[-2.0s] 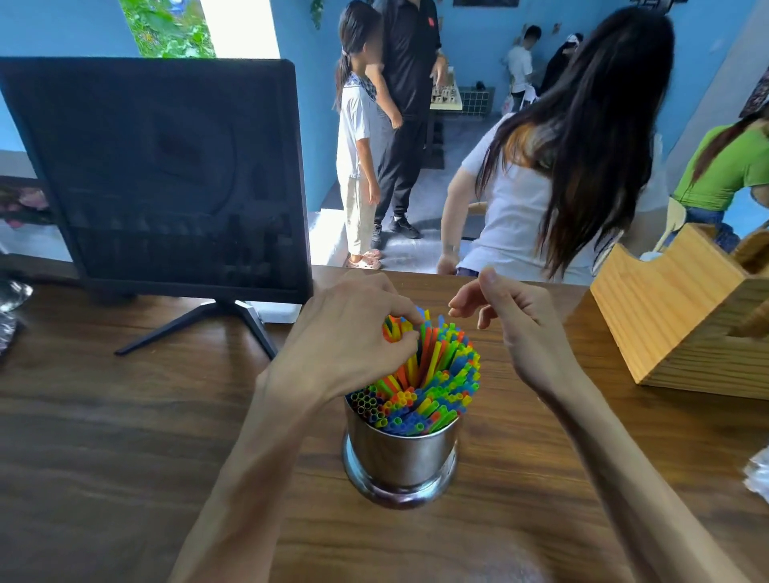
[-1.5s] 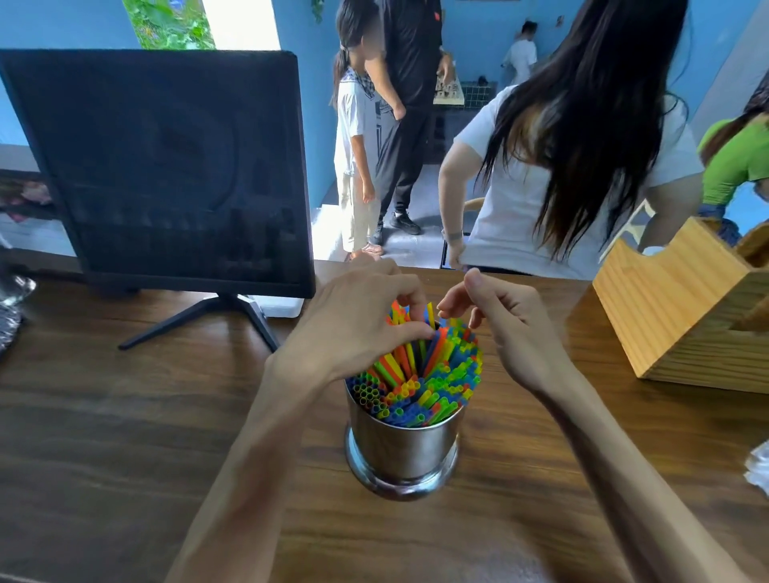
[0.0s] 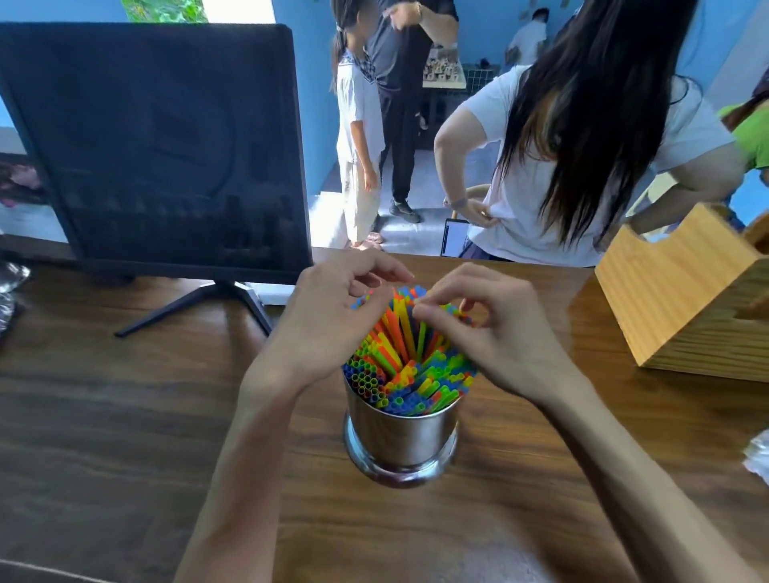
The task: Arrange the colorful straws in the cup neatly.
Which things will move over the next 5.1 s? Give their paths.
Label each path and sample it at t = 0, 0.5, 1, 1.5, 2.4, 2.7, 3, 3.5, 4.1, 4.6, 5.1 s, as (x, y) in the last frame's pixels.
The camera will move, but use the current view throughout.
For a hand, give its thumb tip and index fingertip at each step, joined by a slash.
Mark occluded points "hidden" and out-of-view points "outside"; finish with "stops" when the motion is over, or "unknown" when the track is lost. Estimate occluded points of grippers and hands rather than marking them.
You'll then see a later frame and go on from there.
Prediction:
yellow straw: hidden hidden hidden hidden (374, 219) (479, 264) (460, 292) hidden hidden hidden hidden
blue straw: hidden hidden hidden hidden hidden hidden hidden hidden (399, 198) (459, 290) (440, 333)
left hand: (387, 285)/(411, 280) (393, 284)/(419, 281) (387, 292)/(409, 292) (383, 286)/(410, 278) (354, 187)/(298, 166) (424, 324)/(395, 317) (399, 266)/(394, 273) (415, 284)/(414, 291) (299, 152)/(311, 153) (422, 278)/(435, 274) (426, 274)/(425, 285)
right hand: (418, 309)/(424, 309) (441, 303)/(424, 286) (443, 302)/(426, 291) (436, 311)/(431, 310) (465, 261)/(463, 257) (560, 197)/(537, 194) (500, 225)/(526, 208) (426, 311)/(430, 312) (485, 221)/(481, 225) (459, 252)/(491, 205) (466, 259)/(444, 301)

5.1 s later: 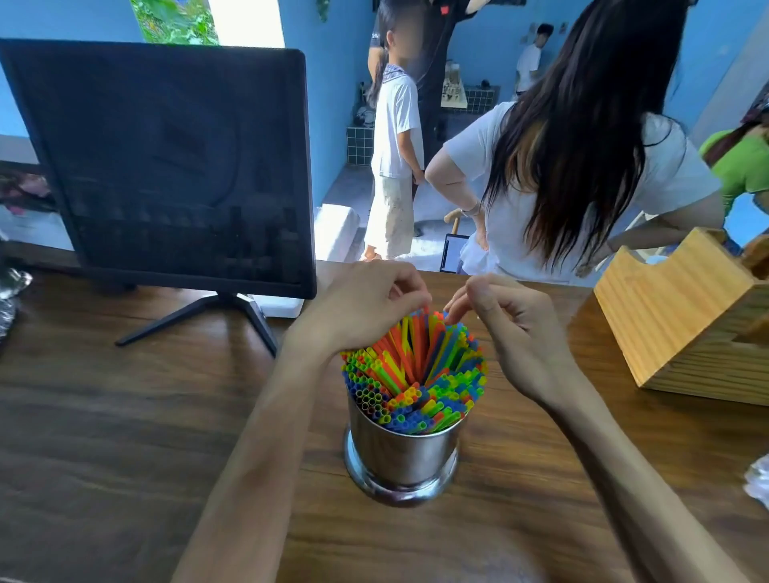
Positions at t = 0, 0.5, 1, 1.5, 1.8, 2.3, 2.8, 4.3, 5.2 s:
orange straw: hidden (396, 228) (416, 276) (507, 230) (472, 305) hidden hidden hidden hidden
orange straw: hidden hidden hidden hidden hidden (405, 273) (414, 221) hidden hidden
pair of blue straws: hidden hidden hidden hidden hidden hidden hidden (421, 292) (495, 255)
left hand: (430, 291)/(429, 302) (290, 147)/(308, 155) (311, 212)/(330, 219) (369, 258)/(381, 261) (406, 298)/(412, 302) (380, 206)/(394, 207) (307, 177)/(328, 171) (412, 253)/(429, 254) (381, 314)/(390, 304)
right hand: (471, 279)/(448, 319) (476, 263)/(460, 256) (521, 231)/(518, 225) (585, 202)/(556, 205) (474, 261)/(492, 219) (445, 291)/(436, 275) (477, 262)/(455, 260) (454, 281)/(441, 262) (587, 202)/(559, 199)

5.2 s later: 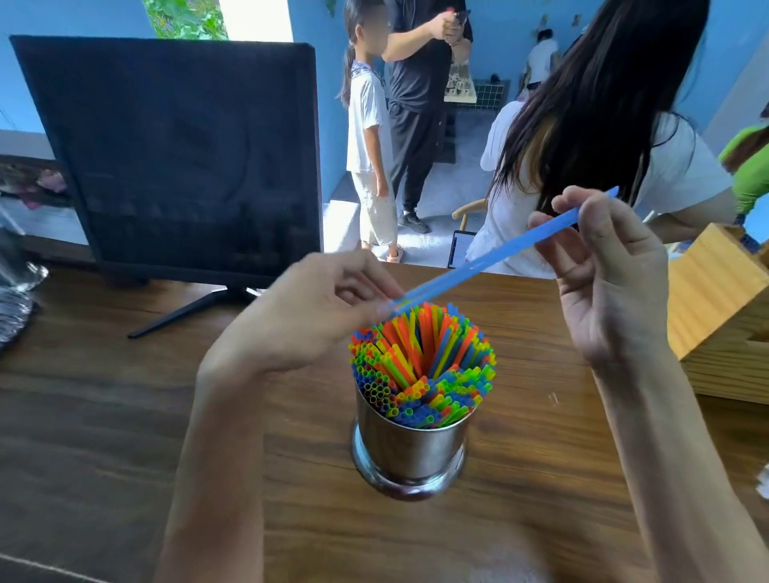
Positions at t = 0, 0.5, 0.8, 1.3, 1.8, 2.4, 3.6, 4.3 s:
pair of blue straws: (505, 250) (442, 345) hidden hidden hidden hidden hidden hidden
green and yellow straw pair: hidden hidden hidden hidden hidden hidden (412, 235) (491, 285)
left hand: (390, 309)/(399, 299) (412, 333)/(420, 336) (413, 310)/(417, 310) (404, 313)/(419, 296) (389, 289)/(400, 289) (421, 287)/(420, 295) (293, 161)/(305, 157) (405, 289)/(407, 291)
right hand: (599, 196)/(571, 193) (435, 314)/(440, 305) (423, 332)/(423, 345) (452, 302)/(427, 302) (443, 304)/(428, 311) (446, 301)/(452, 326) (479, 285)/(463, 258) (504, 236)/(527, 187)

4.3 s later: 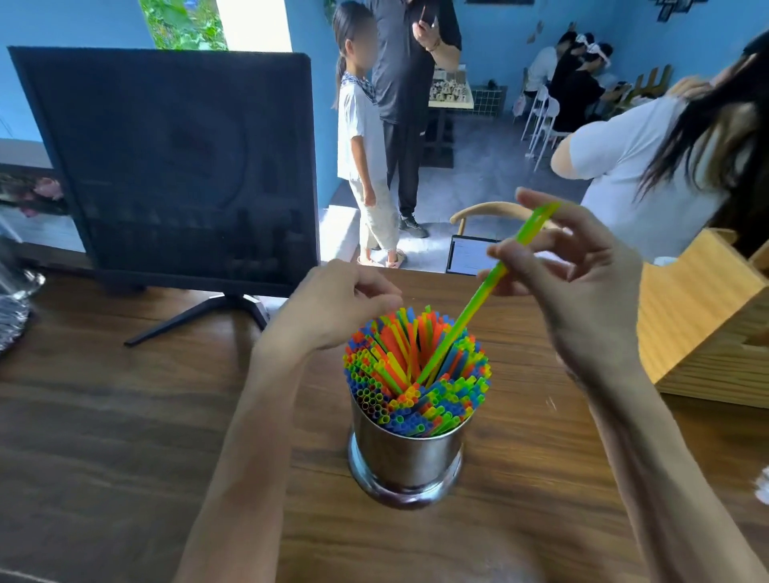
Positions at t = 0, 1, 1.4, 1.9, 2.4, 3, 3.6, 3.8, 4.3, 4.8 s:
yellow and orange straw pair: hidden (394, 221) (375, 241) (519, 236) hidden hidden hidden hidden hidden hidden
green straw: hidden hidden hidden hidden hidden (415, 250) (502, 274) (448, 327) hidden hidden
left hand: (400, 295)/(402, 297) (325, 100)/(332, 97) (272, 139)/(284, 133) (414, 315)/(418, 300) (429, 300)/(430, 306) (365, 145)/(373, 150) (412, 286)/(416, 291) (409, 295)/(407, 299) (414, 301)/(407, 308) (329, 158)/(335, 166)
right hand: (497, 243)/(519, 194) (444, 275)/(413, 280) (450, 299)/(409, 299) (607, 172)/(567, 187) (449, 316)/(445, 307) (441, 290)/(423, 284) (540, 211)/(544, 176) (444, 293)/(457, 257) (431, 329)/(429, 337) (428, 305)/(421, 259)

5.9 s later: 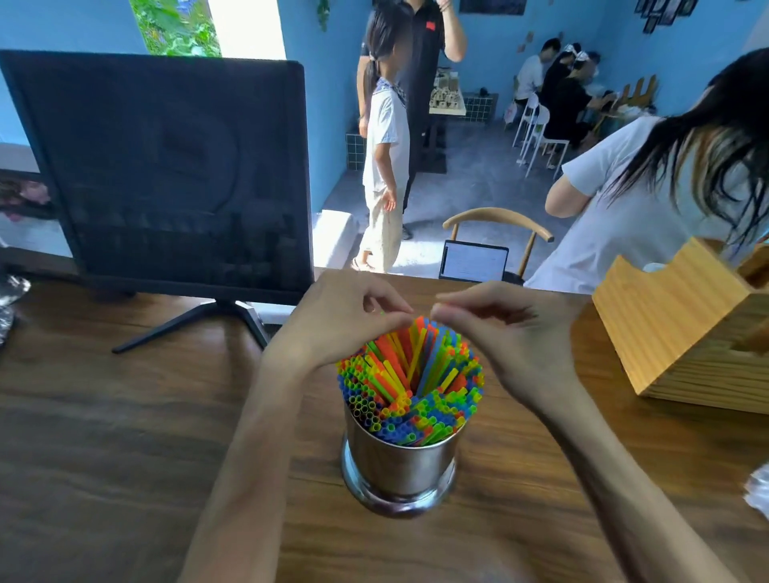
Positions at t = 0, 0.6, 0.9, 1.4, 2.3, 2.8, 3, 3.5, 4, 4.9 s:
blue straw: hidden (394, 256) (445, 231) (452, 334) hidden hidden hidden hidden hidden hidden
orange straw: hidden hidden hidden hidden hidden hidden hidden hidden (425, 310) (462, 326)
left hand: (413, 318)/(410, 313) (327, 170)/(331, 170) (342, 213)/(337, 225) (396, 299)/(408, 303) (424, 317)/(421, 321) (417, 326)/(426, 320) (417, 326)/(427, 319) (433, 327)/(446, 319) (420, 264)/(435, 248) (384, 293)/(396, 295)
right hand: (435, 312)/(441, 299) (428, 297)/(411, 295) (541, 230)/(540, 235) (453, 288)/(467, 276) (491, 276)/(446, 316) (491, 280)/(445, 317) (489, 281)/(443, 319) (478, 290)/(442, 323) (425, 315)/(403, 308) (460, 282)/(484, 251)

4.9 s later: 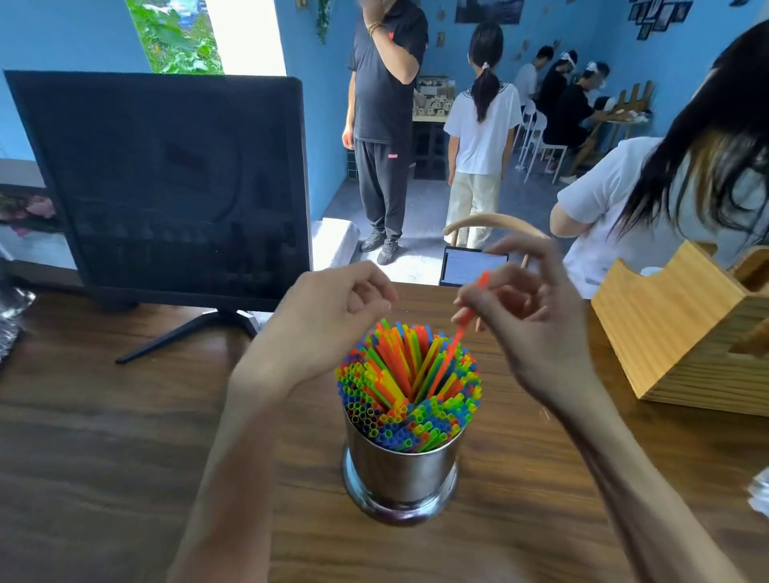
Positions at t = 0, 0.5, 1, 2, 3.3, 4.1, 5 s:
blue straw: hidden hidden hidden hidden (419, 279) (464, 325) hidden
left hand: (382, 301)/(394, 303) (409, 316)/(404, 323) (340, 159)/(354, 161) (406, 304)/(417, 302) (417, 242)/(398, 209) (414, 364)/(401, 357) (436, 325)/(439, 314)
right hand: (456, 290)/(479, 259) (456, 300)/(439, 320) (428, 301)/(408, 294) (431, 315)/(433, 339) (436, 291)/(421, 286) (502, 226)/(509, 226) (436, 320)/(438, 348)

